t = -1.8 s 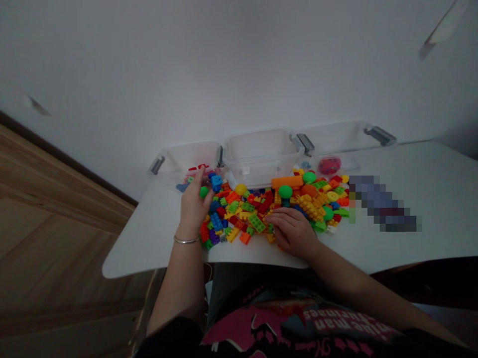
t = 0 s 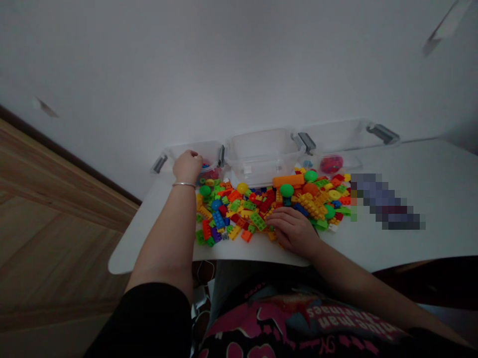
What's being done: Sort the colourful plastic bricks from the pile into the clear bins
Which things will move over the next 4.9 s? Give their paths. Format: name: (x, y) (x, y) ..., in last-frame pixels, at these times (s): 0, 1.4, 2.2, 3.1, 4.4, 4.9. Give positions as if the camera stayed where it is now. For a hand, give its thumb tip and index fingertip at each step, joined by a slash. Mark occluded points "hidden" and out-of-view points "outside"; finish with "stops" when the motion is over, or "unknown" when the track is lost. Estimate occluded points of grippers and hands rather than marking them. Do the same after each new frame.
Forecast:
green ball: (287, 191) (287, 191) (287, 188) (263, 202) (258, 188) (258, 188)
left hand: (199, 157)/(196, 156) (272, 235)/(270, 211) (273, 228)/(272, 208) (262, 222)/(258, 198) (271, 218)/(270, 200) (272, 218)/(270, 200)
right hand: (276, 227)/(265, 226) (280, 221)/(270, 216) (286, 205)/(284, 190) (263, 207)/(258, 195) (327, 199)/(316, 195) (331, 196)/(323, 189)

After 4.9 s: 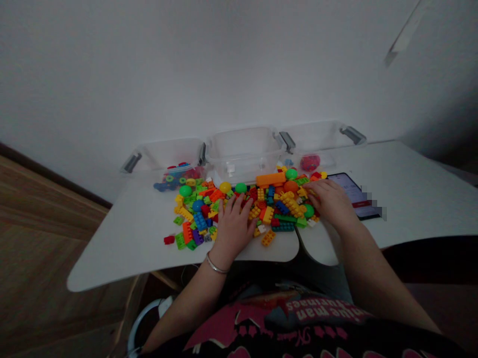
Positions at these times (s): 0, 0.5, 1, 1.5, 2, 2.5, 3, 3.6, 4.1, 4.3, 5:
long yellow studded brick: (293, 202) (302, 188) (277, 201) (167, 144) (184, 158) (193, 174) stops
chunky yellow brick piece: hidden hidden hidden hidden hidden hidden hidden (304, 192) (296, 199) (289, 204) (278, 214)
left hand: (254, 218)/(252, 200) (262, 213)/(259, 193) (277, 212)/(274, 199) (171, 152)/(164, 146) (187, 160)/(181, 160) (192, 163)/(189, 162) (174, 151)/(169, 145) (266, 227)/(267, 207) (270, 231)/(274, 212) (270, 233)/(275, 212) (273, 223)/(267, 196)
right hand: (309, 194)/(302, 187) (301, 192)/(303, 187) (276, 205)/(275, 199) (302, 208)/(299, 199) (302, 205)/(300, 199) (303, 205)/(301, 198) (292, 211)/(295, 205) (304, 201)/(304, 196) (297, 208)/(298, 200) (292, 213)/(291, 205) (281, 219)/(281, 209)

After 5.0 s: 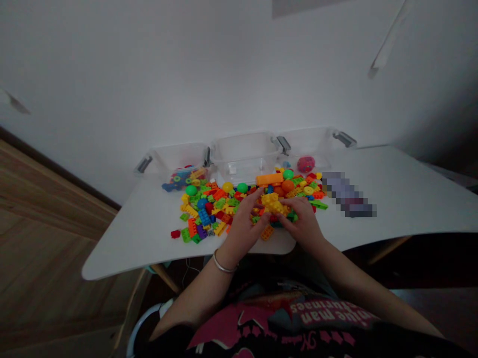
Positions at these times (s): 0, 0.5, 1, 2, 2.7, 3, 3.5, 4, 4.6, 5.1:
chunky yellow brick piece: (273, 205) (225, 181) (161, 146) hidden (166, 178) stops
left hand: (269, 214)/(264, 190) (222, 187)/(214, 177) (162, 152)/(154, 145) (176, 160)/(176, 159) (256, 222)/(254, 204) (274, 238)/(268, 212) (272, 231)/(270, 211) (275, 228)/(272, 208) stops
right hand: (277, 212)/(277, 204) (282, 210)/(283, 198) (288, 206)/(286, 199) (300, 206)/(292, 196) (294, 205)/(287, 202) (288, 206)/(288, 202) (286, 205)/(287, 203) (288, 206)/(288, 201) (286, 207)/(286, 201) (291, 199)/(291, 195)

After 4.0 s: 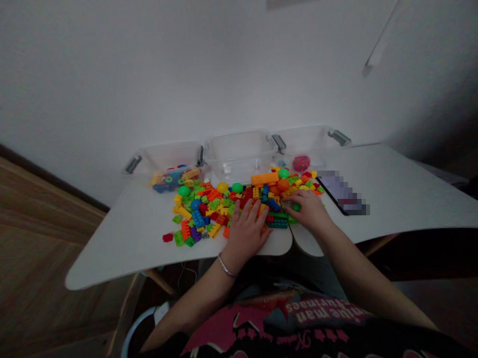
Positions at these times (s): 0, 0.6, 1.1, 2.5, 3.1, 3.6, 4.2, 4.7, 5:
small lime green piece: hidden hidden (299, 200) (169, 151) hidden hidden hidden hidden hidden
round yellow piece: hidden hidden hidden hidden hidden hidden (304, 189) (306, 189) (294, 190)
left hand: (272, 229)/(268, 208) (271, 228)/(269, 208) (273, 228)/(269, 206) (169, 152)/(170, 148) (186, 163)/(185, 165) (195, 162)/(190, 151) (255, 219)/(252, 202) (259, 222)/(257, 209) (257, 219)/(255, 206)
right hand: (284, 206)/(284, 201) (282, 207)/(282, 201) (287, 199)/(286, 195) (259, 230)/(254, 224) (258, 234)/(254, 224) (261, 226)/(258, 219) (300, 192)/(302, 183) (302, 190)/(303, 183) (290, 194)/(291, 185)

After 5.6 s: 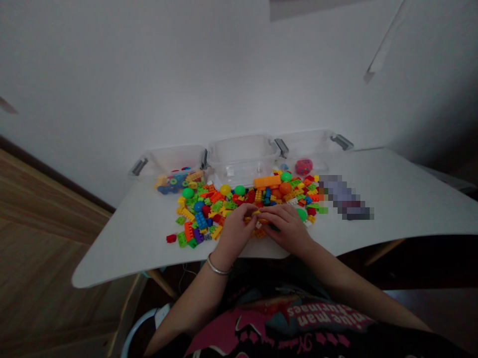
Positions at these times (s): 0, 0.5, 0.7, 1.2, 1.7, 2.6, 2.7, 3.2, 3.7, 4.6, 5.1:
round yellow piece: (256, 213) (182, 161) (174, 154) hidden hidden (192, 179) (192, 179) (192, 179) (192, 179) (192, 179) hidden
lime green brick with wheels: hidden hidden hidden hidden hidden (298, 184) (298, 185) (300, 185) (304, 183) (259, 209) (173, 159)
left hand: (255, 216)/(258, 212) (180, 164)/(178, 156) (177, 156)/(172, 149) (187, 165)/(187, 165) (195, 167)/(193, 160) (265, 229)/(266, 213) (267, 231)/(268, 218) (265, 231)/(268, 219) (265, 231)/(268, 219) (258, 216)/(255, 202) (178, 172)/(160, 162)
right hand: (264, 224)/(257, 217) (275, 217)/(270, 212) (276, 216)/(272, 212) (276, 216)/(272, 211) (276, 217)/(271, 212) (298, 189)/(295, 178) (298, 189)/(294, 181) (301, 189)/(299, 182) (306, 184)/(307, 182) (269, 207)/(272, 202) (277, 217)/(273, 212)

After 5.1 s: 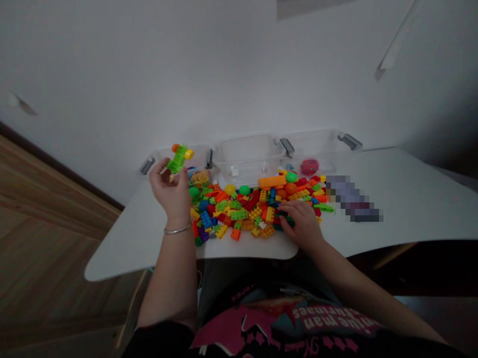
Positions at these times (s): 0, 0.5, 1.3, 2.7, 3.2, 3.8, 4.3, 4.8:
lime green brick with wheels: (179, 158) (188, 162) (197, 169) (191, 170) stops
left hand: (184, 170)/(167, 161) (192, 162)/(184, 157) (197, 165)/(193, 168) (240, 215)/(245, 207) (230, 210)/(235, 201) (262, 225)/(264, 210) (267, 227)/(265, 210) (267, 230)/(267, 214)
right hand: (281, 216)/(277, 212) (285, 215)/(280, 208) (285, 214)/(279, 209) (286, 215)/(280, 209) (286, 215)/(280, 208) (285, 213)/(279, 212) (290, 200)/(283, 193) (285, 186)/(282, 172)

